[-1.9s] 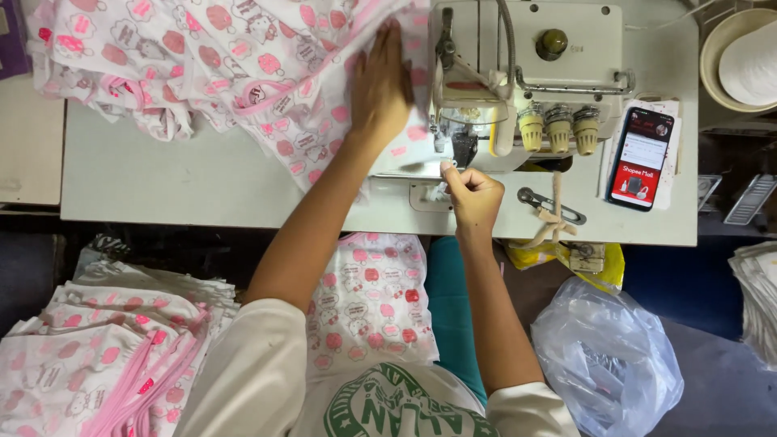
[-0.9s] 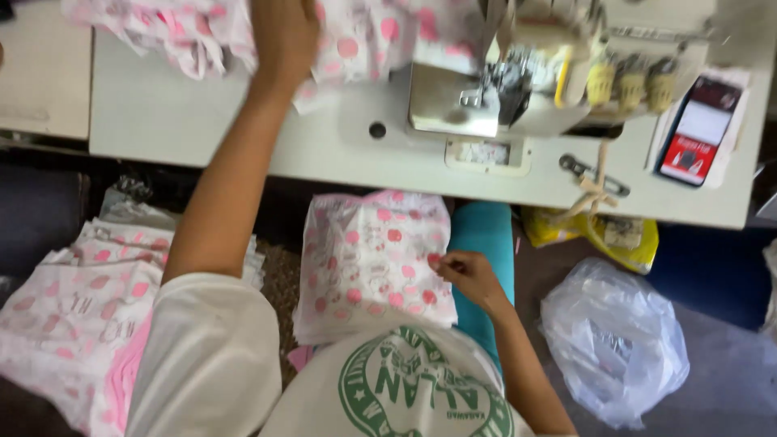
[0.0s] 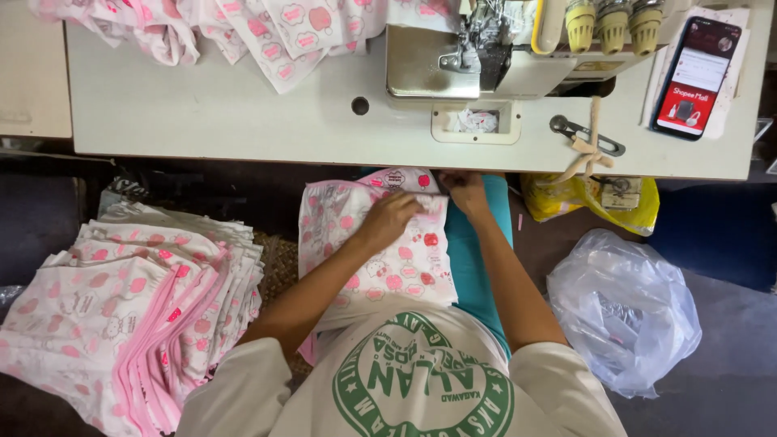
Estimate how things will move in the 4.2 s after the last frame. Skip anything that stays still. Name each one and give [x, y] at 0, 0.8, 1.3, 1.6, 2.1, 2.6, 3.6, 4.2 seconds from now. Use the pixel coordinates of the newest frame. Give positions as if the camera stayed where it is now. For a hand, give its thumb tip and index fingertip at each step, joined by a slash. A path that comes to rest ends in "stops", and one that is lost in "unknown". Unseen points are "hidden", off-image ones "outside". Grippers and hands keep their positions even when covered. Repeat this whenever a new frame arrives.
white and pink printed fabric piece: [386, 255] [385, 249] [385, 233] [365, 242] [369, 223] [395, 217] [397, 135] [394, 102]
left hand: [416, 206]/[418, 208] [420, 188]/[417, 185] [415, 152]/[413, 145] [367, 144]/[363, 142] [243, 182]/[233, 176] [295, 168]/[287, 162] [476, 83]/[474, 56] [399, 93]/[376, 61]
right hand: [442, 177]/[441, 170] [428, 184]/[433, 177] [430, 242]/[437, 239] [417, 271]/[423, 271] [472, 263]/[480, 274] [504, 269]/[513, 271] [486, 123]/[488, 119] [454, 108]/[454, 112]

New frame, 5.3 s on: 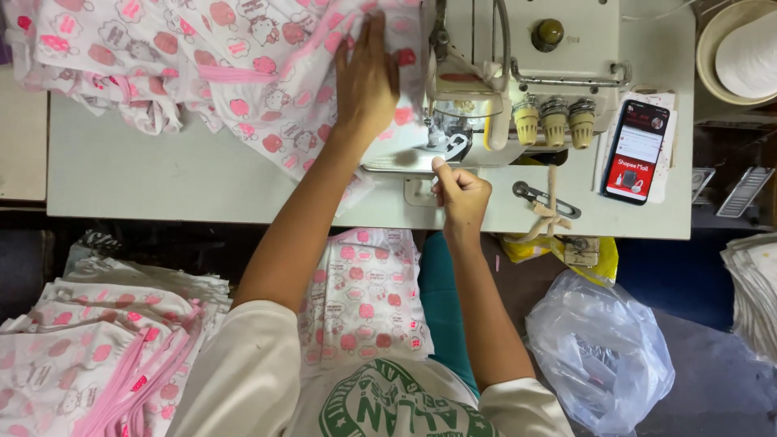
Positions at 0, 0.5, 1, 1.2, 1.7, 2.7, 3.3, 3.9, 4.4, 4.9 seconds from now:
white and pink printed fabric piece: [318, 103] [314, 95] [283, 134] [269, 151] stops
white and pink printed fabric piece: [367, 297] [367, 297] [367, 297] [358, 301] [370, 300] [362, 307] [352, 293] [294, 310] [298, 292] [370, 285]
left hand: [390, 50]/[377, 15] [268, 46]/[255, 43] unknown
right hand: [437, 161]/[445, 198] [486, 250]/[485, 276] [419, 296]/[423, 306] [424, 315]/[422, 313] [431, 265]/[427, 263] [402, 255]/[403, 251] [383, 311]/[399, 310] [359, 408]/[360, 397] [400, 403]/[403, 393] [469, 376]/[479, 376]

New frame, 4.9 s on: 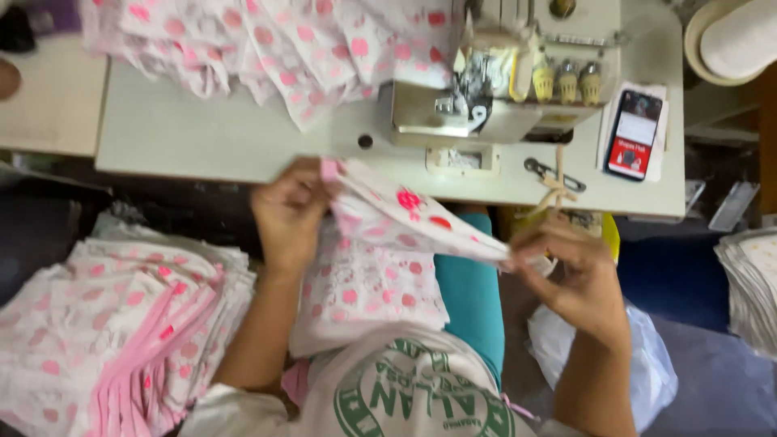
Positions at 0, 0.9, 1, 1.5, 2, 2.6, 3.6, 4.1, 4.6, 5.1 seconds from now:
white and pink printed fabric piece: [401, 221] [401, 135] [403, 139] [400, 142] [415, 141] [413, 114] [375, 47] [362, 67] [351, 66] [336, 65]
white and pink printed fabric piece: [370, 291] [370, 291] [370, 291] [370, 291] [370, 291] [370, 291] [370, 291] [370, 291] [370, 291] [380, 276]
left hand: [338, 173]/[333, 174] [444, 87]/[443, 69] [443, 96]/[439, 87] [455, 130]/[460, 122] [465, 120]/[464, 98] [406, 74]/[388, 39] [438, 39]/[426, 3] [357, 30]/[328, 10] unknown
right hand: [505, 255]/[514, 256] [459, 193]/[478, 168] [447, 168]/[463, 150] [449, 164]/[446, 167] [475, 151]/[475, 149] [449, 135]/[449, 139] [456, 117]/[458, 143] [487, 165]/[485, 193] [438, 248]/[441, 258] [434, 270]/[427, 263]

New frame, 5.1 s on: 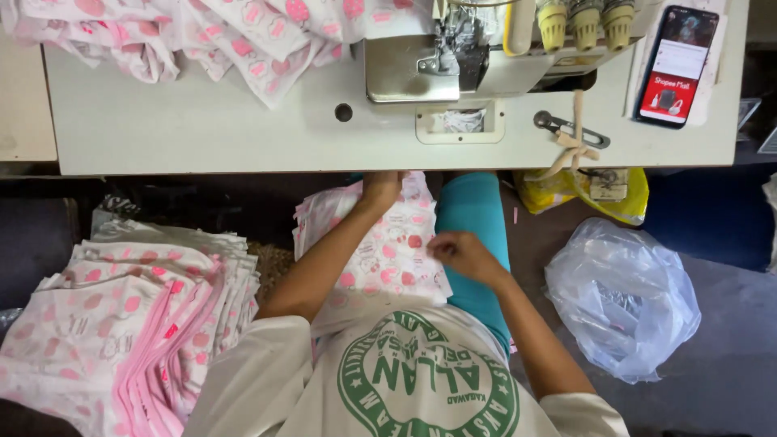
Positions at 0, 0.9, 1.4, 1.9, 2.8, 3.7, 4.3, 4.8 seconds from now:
white and pink printed fabric piece: [382, 249] [363, 256] [364, 264] [325, 275] [316, 227] [369, 121] [363, 94] [336, 98]
left hand: [405, 170]/[401, 169] [409, 217]/[410, 216] [402, 184]/[400, 182] [335, 153]/[331, 150] [305, 105]/[281, 87] [439, 75]/[443, 54] [303, 88]/[292, 59] [425, 92]/[411, 49]
right hand: [432, 251]/[425, 244] [410, 168]/[422, 157] [416, 198]/[417, 184] [392, 249]/[397, 251] [447, 254]/[471, 249] [458, 129]/[456, 132] [425, 140]/[428, 145] [433, 174]/[431, 175]

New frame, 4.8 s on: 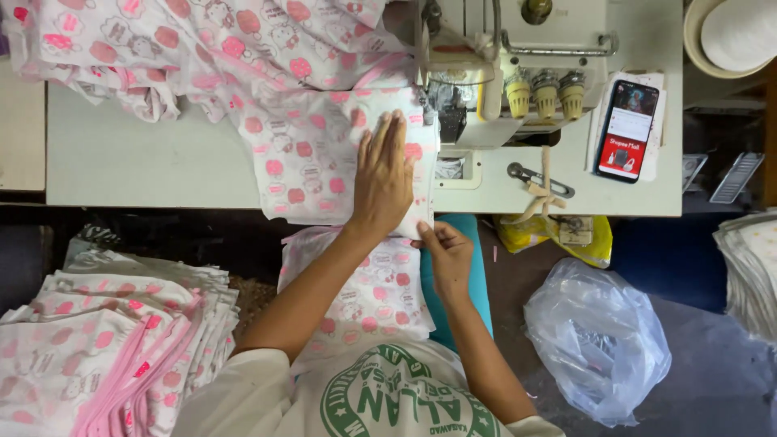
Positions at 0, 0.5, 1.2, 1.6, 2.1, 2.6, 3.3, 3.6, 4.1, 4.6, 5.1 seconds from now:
white and pink printed fabric piece: [334, 158] [313, 82] [311, 79] [315, 73] [290, 70] [271, 70] stops
white and pink printed fabric piece: [370, 294] [370, 294] [370, 294] [370, 294] [370, 294] [365, 290] [361, 294] [358, 297] [331, 310] [346, 267] [382, 272]
left hand: [414, 154]/[402, 118] [406, 48]/[391, 13] [237, 28]/outside [291, 96]/[266, 93] [271, 102]/[271, 103] [392, 228]/[391, 227] [387, 255]/[386, 252] [385, 237]/[385, 234] [307, 230]/[302, 231] [251, 236]/[240, 231] [312, 218]/[292, 216]
right hand: [420, 224]/[419, 224] [427, 145]/[431, 175] [490, 237]/[484, 261] [483, 257]/[476, 276] [420, 303]/[416, 298] [425, 284]/[421, 275] [404, 232]/[403, 226] [403, 246]/[406, 237] [380, 310]/[380, 308] [436, 306]/[443, 305] [445, 346]/[466, 345]

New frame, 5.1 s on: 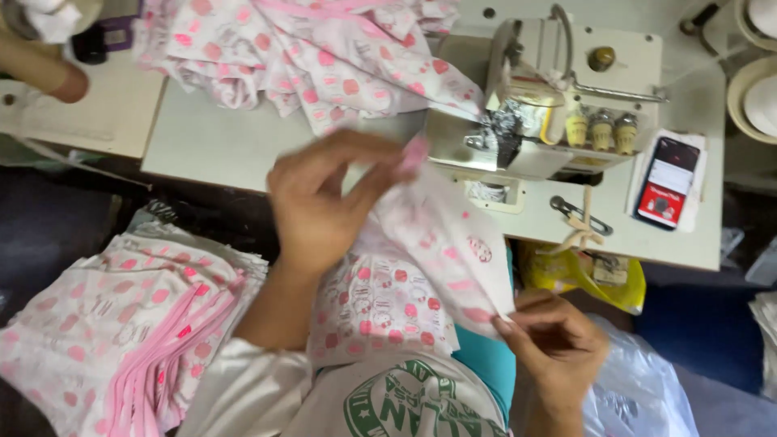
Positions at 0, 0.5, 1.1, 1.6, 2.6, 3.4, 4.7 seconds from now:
white and pink printed fabric piece: [443, 243] [403, 187] [423, 187] [409, 165] [394, 105] [402, 65] [343, 111]
left hand: [414, 170]/[403, 162] [469, 148]/[468, 143] [460, 125]/[461, 113] [370, 134]/[367, 102] [474, 97]/[465, 64] [372, 53]/[367, 42] [428, 278]/[430, 279]
right hand: [492, 314]/[512, 314] [463, 197]/[472, 198] [469, 203]/[469, 209] [453, 220]/[453, 225] [485, 169]/[485, 189] [504, 264]/[503, 285] [435, 247]/[436, 242]

